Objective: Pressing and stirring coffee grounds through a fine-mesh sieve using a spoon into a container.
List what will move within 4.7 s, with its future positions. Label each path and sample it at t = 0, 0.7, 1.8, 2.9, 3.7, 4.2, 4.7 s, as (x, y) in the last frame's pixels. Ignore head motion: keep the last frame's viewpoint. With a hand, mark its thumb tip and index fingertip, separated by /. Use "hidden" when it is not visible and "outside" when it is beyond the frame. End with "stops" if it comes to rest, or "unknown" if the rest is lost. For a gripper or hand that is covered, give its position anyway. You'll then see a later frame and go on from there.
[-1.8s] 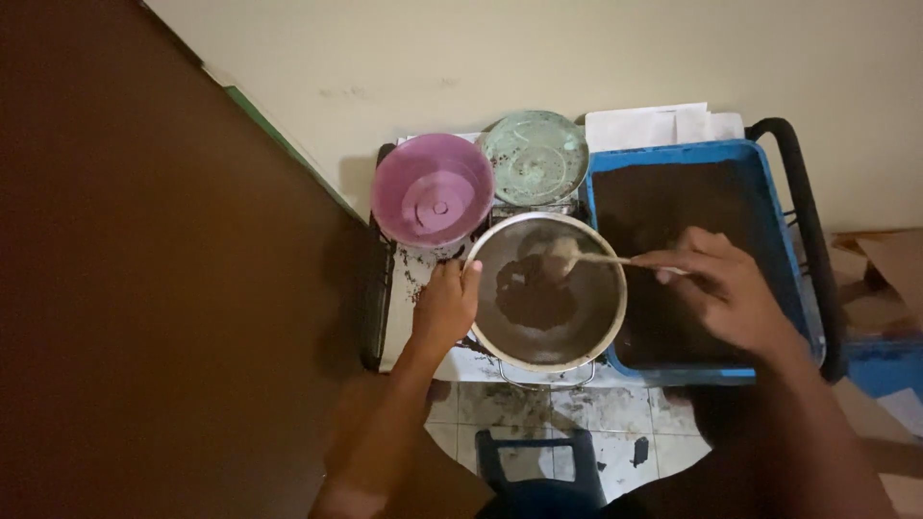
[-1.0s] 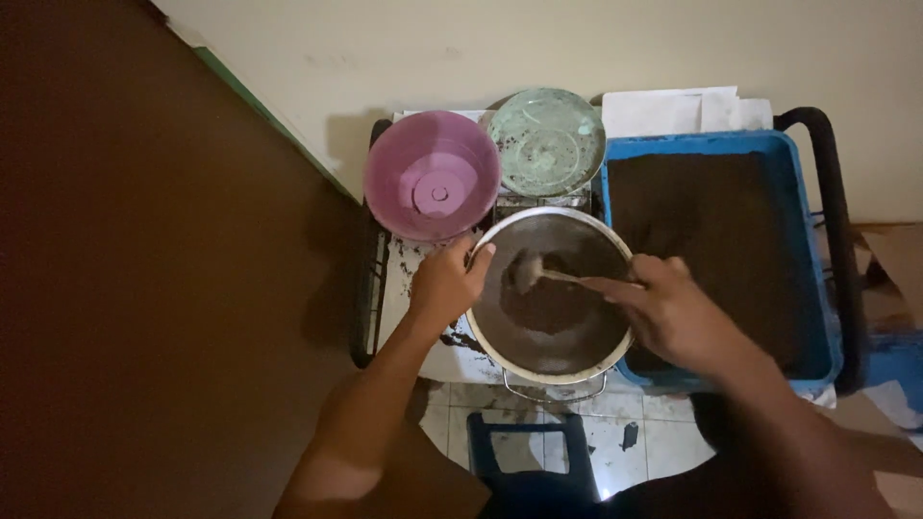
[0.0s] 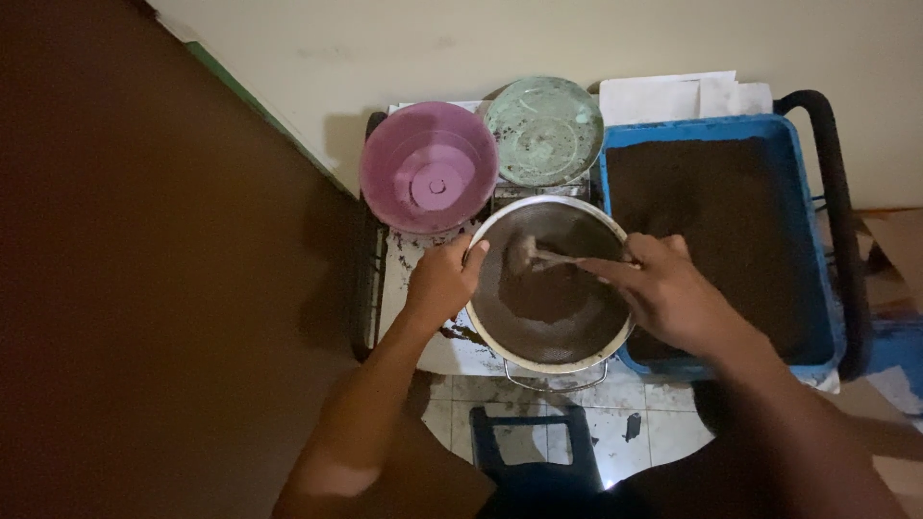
metal spoon: (560, 259) (588, 240) (580, 253) (610, 235) (575, 267) (584, 277) (608, 257)
left hand: (482, 243)/(470, 263) (481, 249)/(471, 253) (473, 246)/(471, 245) (475, 245)/(475, 244) (474, 244)/(465, 263) (468, 244)/(463, 263) (474, 248)/(474, 246)
right hand: (615, 287)/(591, 268) (654, 296)/(627, 253) (664, 308)/(639, 267) (677, 306)/(663, 252) (646, 317)/(627, 279) (668, 318)/(643, 285) (681, 307)/(663, 273)

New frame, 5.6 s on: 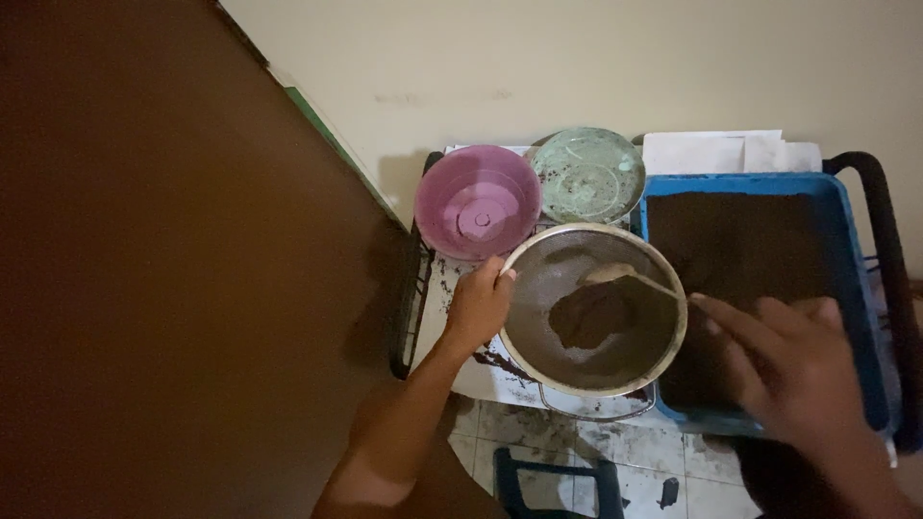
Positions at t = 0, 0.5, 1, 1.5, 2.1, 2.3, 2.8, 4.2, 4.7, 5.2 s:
metal spoon: (646, 281) (659, 251) (629, 273) (634, 288) (630, 279) (623, 279) (627, 271) (623, 267) (626, 256) (622, 301)
left hand: (509, 273)/(499, 287) (519, 258)/(511, 270) (517, 273)/(517, 276) (500, 278)/(500, 283) (516, 289)/(505, 293) (516, 290)/(502, 297) (520, 293)/(498, 302) (516, 281)/(490, 301) stops
right hand: (726, 347)/(701, 301) (736, 284)/(715, 274) (692, 295)/(678, 281) (710, 318)/(686, 315) (700, 296)/(694, 292) (684, 302)/(666, 285) (699, 320)/(672, 291) (676, 309)/(660, 289) (684, 311)/(667, 287) (682, 329)/(667, 308)

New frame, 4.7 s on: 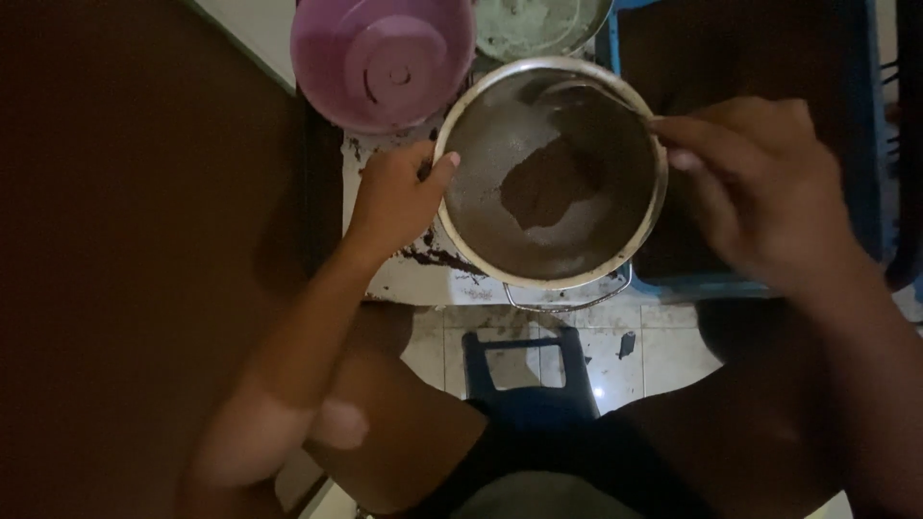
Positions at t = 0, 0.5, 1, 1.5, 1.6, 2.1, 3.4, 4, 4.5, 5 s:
metal spoon: (600, 89) (596, 159) (622, 172) (627, 139) (616, 182) (608, 153) (612, 99) (592, 148) (591, 166) (592, 161)
left hand: (452, 155)/(419, 188) (459, 158)/(415, 186) (462, 161)/(410, 190) (459, 161)/(411, 186) (459, 162)/(412, 188) (452, 160)/(416, 190) (472, 169)/(410, 194) (462, 164)/(419, 195) stops
right hand: (681, 162)/(659, 128) (680, 187)/(660, 160) (672, 198)/(647, 174) (699, 177)/(683, 138) (680, 209)/(653, 185) (687, 167)/(659, 140) (686, 163)/(668, 124) (666, 173)/(645, 152) (669, 171)/(647, 153) (668, 156)/(646, 152)

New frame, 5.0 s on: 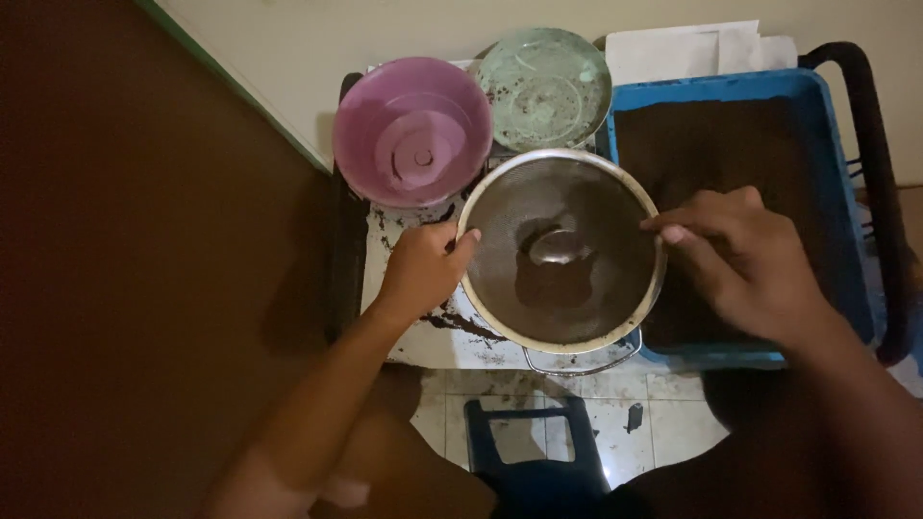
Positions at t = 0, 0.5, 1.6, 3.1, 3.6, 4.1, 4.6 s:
metal spoon: (600, 238) (585, 250) (592, 219) (663, 171) (617, 275) (596, 232) (599, 234)
round fine-mesh metal sieve: (561, 251) (559, 250) (559, 248) (561, 233) (565, 231) stops
left hand: (475, 233)/(436, 260) (473, 233)/(435, 260) (472, 232)/(433, 256) (466, 223)/(434, 251) (469, 227)/(434, 254) (472, 228)/(442, 256) (469, 225)/(457, 256)
right hand: (667, 236)/(647, 231) (650, 252)/(627, 242) (663, 256)/(642, 238) (734, 246)/(714, 213) (714, 280)/(684, 280) (662, 280)/(648, 261) (672, 285)/(654, 266)

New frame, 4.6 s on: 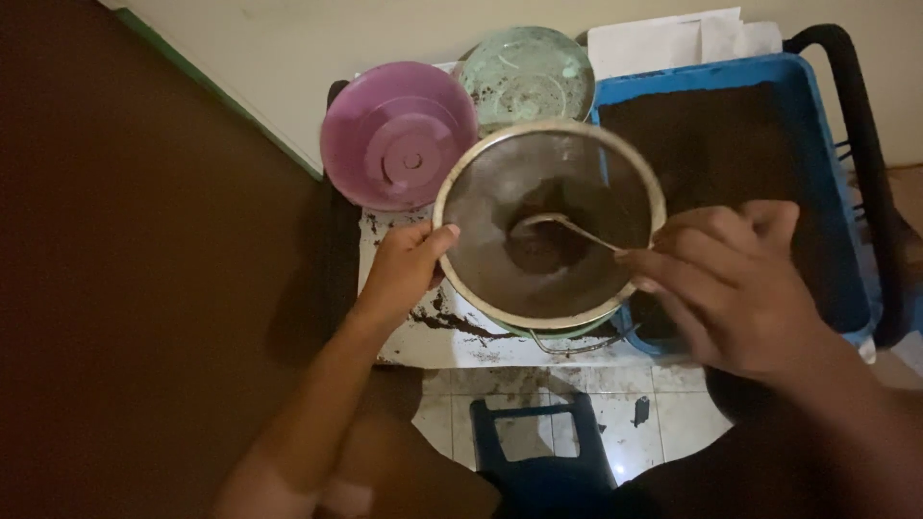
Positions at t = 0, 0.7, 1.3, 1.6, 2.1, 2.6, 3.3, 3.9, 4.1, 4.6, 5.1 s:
metal spoon: (580, 232) (806, 66) (737, 122) (608, 197) (572, 216) (597, 216) (565, 222) (585, 231) (555, 231) (618, 199) (561, 229)
round fine-mesh metal sieve: (548, 225) (488, 179) (533, 234) (543, 243) stops
left hand: (455, 229)/(444, 261) (395, 217)/(389, 251) (448, 236)/(440, 267) (455, 236)/(422, 263) (459, 236)/(431, 267) (458, 236)/(421, 264) (456, 233)/(423, 262) (458, 234)/(422, 263) (457, 233)/(421, 260) (458, 234)/(432, 266) (458, 234)/(428, 264)
right hand: (654, 280)/(634, 262) (864, 165)/(900, 125) (919, 105)/(858, 116) (692, 225)/(671, 223) (616, 251)/(607, 228) (666, 244)/(644, 216) (645, 254)/(587, 214) (681, 252)/(604, 226) (639, 259)/(577, 228) (716, 237)/(653, 193) (650, 248)/(590, 223)

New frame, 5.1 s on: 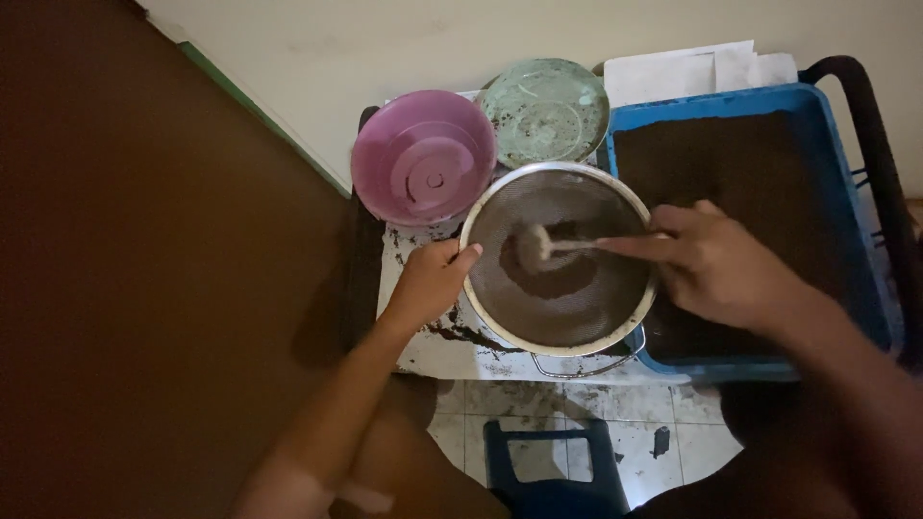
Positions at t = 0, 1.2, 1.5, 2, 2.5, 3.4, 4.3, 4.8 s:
metal spoon: (577, 245) (569, 256) (616, 250) (578, 247) (623, 242) (622, 247) (596, 247) (590, 257)
right hand: (664, 266)/(605, 240) (652, 280)/(593, 253) (719, 277)/(654, 251) (662, 270)/(606, 245) (725, 268)/(682, 238) (724, 271)/(661, 244) (685, 261)/(631, 246) (666, 276)/(613, 257)

